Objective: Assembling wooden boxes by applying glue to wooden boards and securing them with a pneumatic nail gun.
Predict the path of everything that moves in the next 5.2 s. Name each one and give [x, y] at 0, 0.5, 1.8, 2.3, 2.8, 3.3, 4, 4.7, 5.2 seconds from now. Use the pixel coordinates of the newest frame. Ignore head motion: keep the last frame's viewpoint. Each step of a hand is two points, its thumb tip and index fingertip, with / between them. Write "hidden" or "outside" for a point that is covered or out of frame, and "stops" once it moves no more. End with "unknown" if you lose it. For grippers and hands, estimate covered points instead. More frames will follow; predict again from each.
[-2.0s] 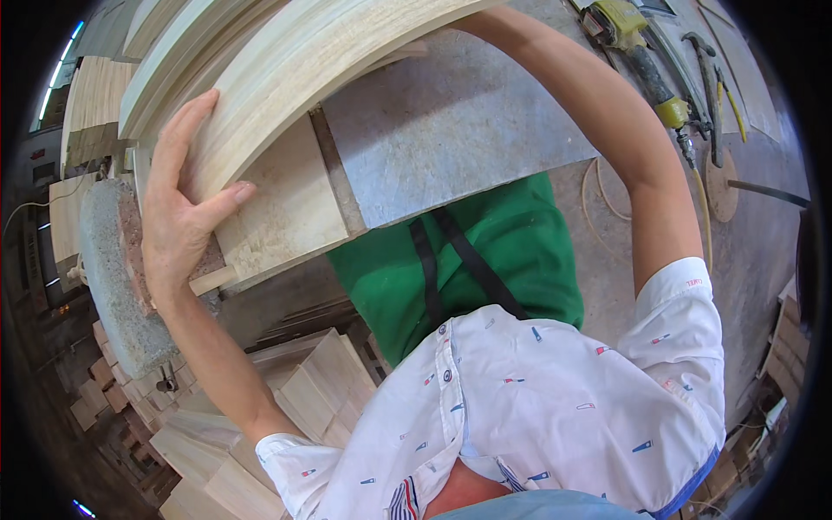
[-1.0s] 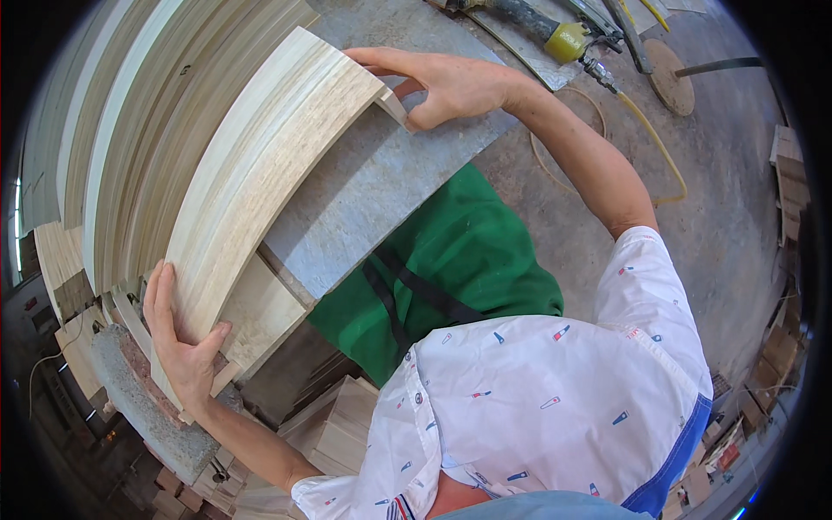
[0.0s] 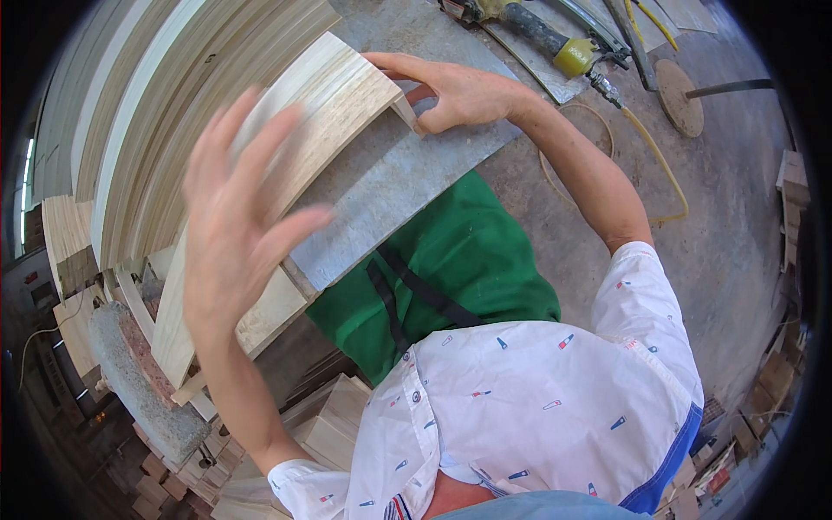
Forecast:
long wooden board: [289, 149] [222, 220] [222, 230] [223, 237] [222, 232] [262, 200] [268, 143] [267, 151] [269, 188]
short wooden end piece: [408, 116] [402, 117] [407, 125] [407, 129] [408, 130] [407, 112] [397, 67] [390, 74] hidden
yellow-green pneumatic nail gun: [526, 26] [526, 26] [522, 1] [565, 10] [524, 19] outside outside outside outside
left hand: [328, 222]/[283, 121] [387, 113]/[387, 67] [387, 108]/[383, 63] [389, 107]/[374, 43] [392, 112]/[381, 52] [338, 53]/[325, 26] [320, 58]/[331, 44] [326, 60]/[332, 51] [335, 53]/[331, 47]
right hand: [423, 123]/[361, 54] [416, 126]/[357, 60] [511, 21]/outside outside [526, 32]/[547, 10] [587, 10]/outside [561, 9]/outside [558, 18]/outside outside

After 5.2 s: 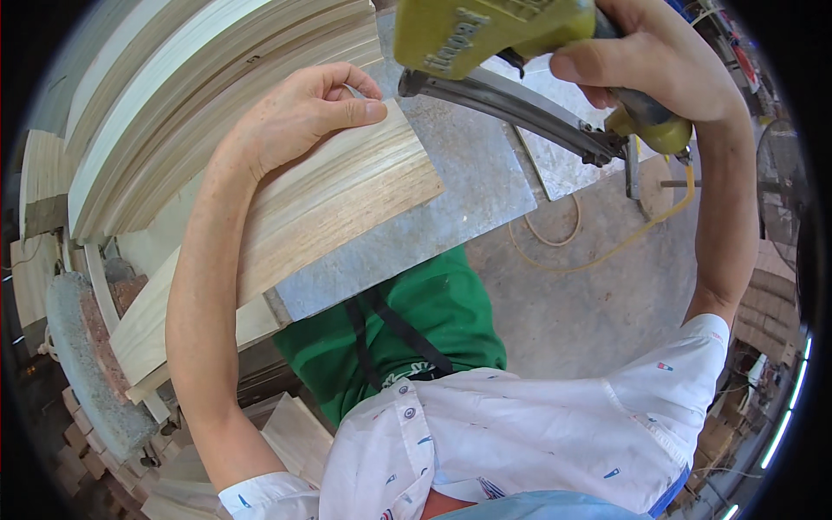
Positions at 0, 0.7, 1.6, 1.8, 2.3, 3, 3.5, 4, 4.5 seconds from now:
long wooden board: [286, 224] [287, 221] [279, 234] [244, 250] [200, 280] [99, 330] [169, 248] [216, 251] [297, 172]
short wooden end piece: hidden hidden [424, 201] [414, 215] [370, 243] [215, 390] [185, 384] hidden hidden
short wooden end piece: [251, 173] [251, 173] [251, 173] [251, 173] [251, 173] [228, 189] [237, 204] [488, 183] [476, 220]
yellow-green pneumatic nail gun: [546, 52] [515, 40] [582, 75] [591, 75] [531, 79] [533, 130] stops
left hand: [388, 114]/[379, 99] [392, 109]/[378, 106] [367, 114]/[346, 90] [298, 312]/[282, 277] [216, 290]/[221, 265] [52, 346]/[54, 314] [104, 253]/[115, 223] [175, 234]/[187, 221] [140, 249]/[137, 274]
right hand: [564, 64]/[563, 49] [542, 49]/[548, 38] [599, 93]/[601, 79] [582, 78]/[589, 65] [547, 108]/[550, 73] [276, 166]/[242, 124] [321, 160]/[282, 103] [525, 191]/[517, 147] [467, 211]/[450, 119]

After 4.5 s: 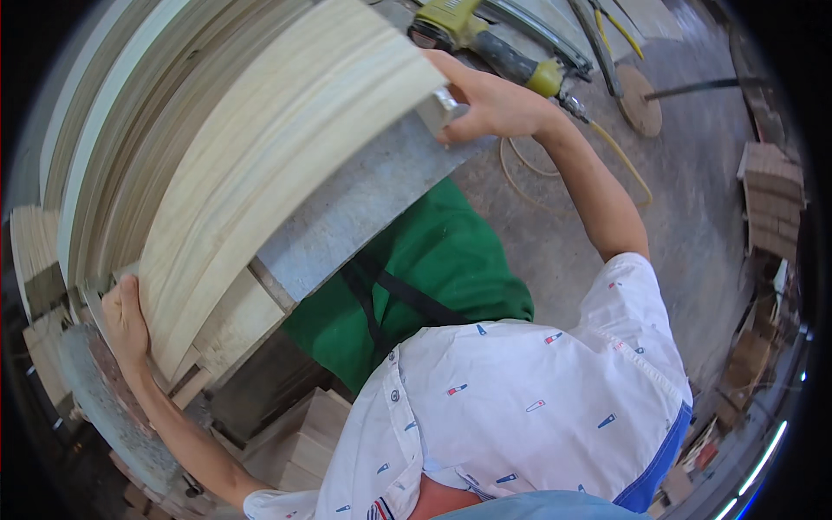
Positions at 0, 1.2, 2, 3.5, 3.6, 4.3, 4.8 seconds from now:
long wooden board: [266, 156] [255, 156] [236, 204] [234, 196] [234, 198] [228, 191] [214, 226]
short wooden end piece: [439, 112] [432, 111] [426, 107] [427, 106] [425, 107] [430, 110] [447, 128]
yellow-green pneumatic nail gun: [494, 45] [494, 45] [494, 45] [494, 45] [494, 45] [494, 45] [484, 27]
left hand: [127, 272]/[132, 299] [141, 257]/[136, 288] [412, 117]/[431, 78] [409, 110]/[424, 83] [408, 109]/[423, 82] [403, 117]/[421, 64] [410, 110]/[415, 64]
right hand: [443, 136]/[399, 51] [424, 131]/[377, 53] [417, 133]/[369, 61] [418, 131]/[372, 72] [419, 131]/[373, 73] [421, 133]/[376, 58] [469, 56]/[477, 20]

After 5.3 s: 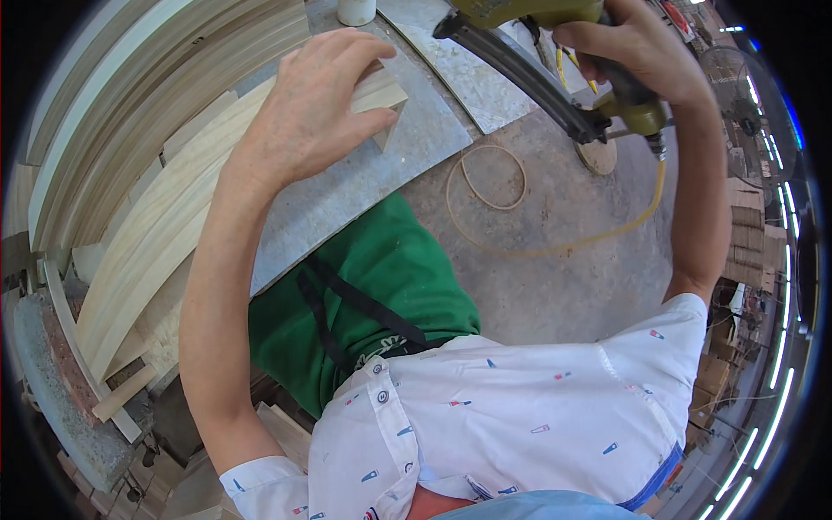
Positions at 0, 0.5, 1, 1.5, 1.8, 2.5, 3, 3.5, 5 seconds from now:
long wooden board: [182, 208] [185, 194] [188, 195] [254, 155] [272, 128] [274, 124] [269, 134] [252, 156] [257, 163]
short wooden end piece: [389, 130] [389, 131] [390, 134] [394, 124] [380, 100] [372, 101] [381, 92] hidden hidden
yellow-green pneumatic nail gun: [559, 39] [534, 49] [526, 52] [525, 42] [517, 43] [534, 55] [518, 36] outside outside
left hand: [379, 108]/[386, 56] [382, 112]/[388, 55] [382, 112]/[391, 57] [345, 50]/[348, 22] [332, 45]/[337, 44] [322, 45]/[323, 38] [331, 42]/[332, 39] [345, 51]/[336, 55] [346, 47]/[333, 57]
right hand: [559, 35]/[561, 34] [539, 60]/[546, 54] [535, 55]/[544, 54] [543, 40]/[556, 46] [526, 63]/[531, 64] [523, 72]/[521, 70] [524, 46]/[520, 44] outside outside

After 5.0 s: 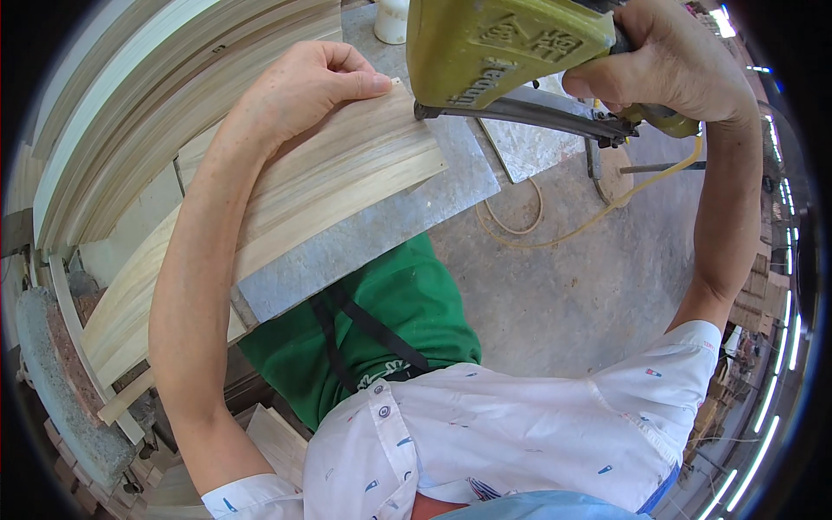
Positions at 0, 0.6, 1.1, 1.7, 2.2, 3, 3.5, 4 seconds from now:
long wooden board: [279, 201] [278, 202] [220, 209] [217, 205] [280, 198] [265, 235] [269, 221] [269, 221]
short wooden end piece: hidden hidden hidden [126, 367] [112, 385] [130, 361] stops
short wooden end piece: hidden [416, 183] [410, 184] [395, 188] [477, 79] [411, 143] [401, 139] [401, 139]
yellow-green pneumatic nail gun: [559, 62] [557, 68] [550, 57] [490, 96] [490, 155] stops
white glue bottle with red nozzle: [391, 21] [391, 21] [391, 21] [391, 21] [391, 21] [391, 21] [417, 2] [72, 294]
left hand: [385, 83]/[369, 90] [388, 77]/[372, 84] [278, 258]/[251, 216] [146, 300]/[139, 275] [195, 228]/[198, 220] [218, 324]/[207, 314] [266, 503]/[239, 508] outside
right hand: [571, 81]/[547, 44] [582, 77]/[568, 51] [539, 63]/[546, 51] [497, 120]/[500, 78] [487, 190]/[486, 125] [448, 9]/outside outside outside

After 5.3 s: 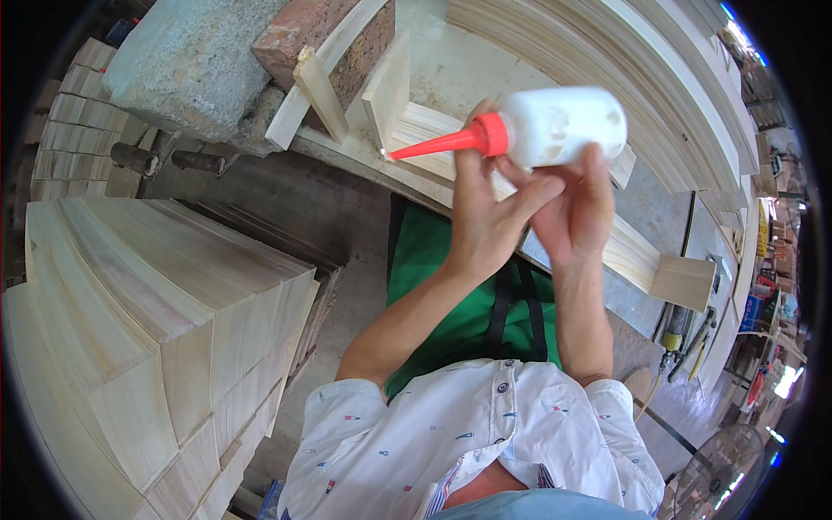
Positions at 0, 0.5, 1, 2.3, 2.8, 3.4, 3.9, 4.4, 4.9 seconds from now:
white glue bottle with red nozzle: [553, 127] [525, 18] [504, 20] outside [797, 319] [765, 363] [762, 359] [774, 352] [777, 340]
left hand: [551, 189]/[500, 118] [393, 136]/[370, 100] [389, 134]/[372, 103] [385, 134]/[375, 116] [491, 213]/[484, 161] [666, 310]/[700, 246] [666, 302]/[700, 246] unknown
right hand: [608, 149]/[564, 105] [549, 29]/outside [524, 31]/outside outside [789, 304]/[795, 279] [737, 362]/[745, 347] [735, 358]/[743, 341] [747, 332]/[754, 317] [756, 301]/[759, 287]

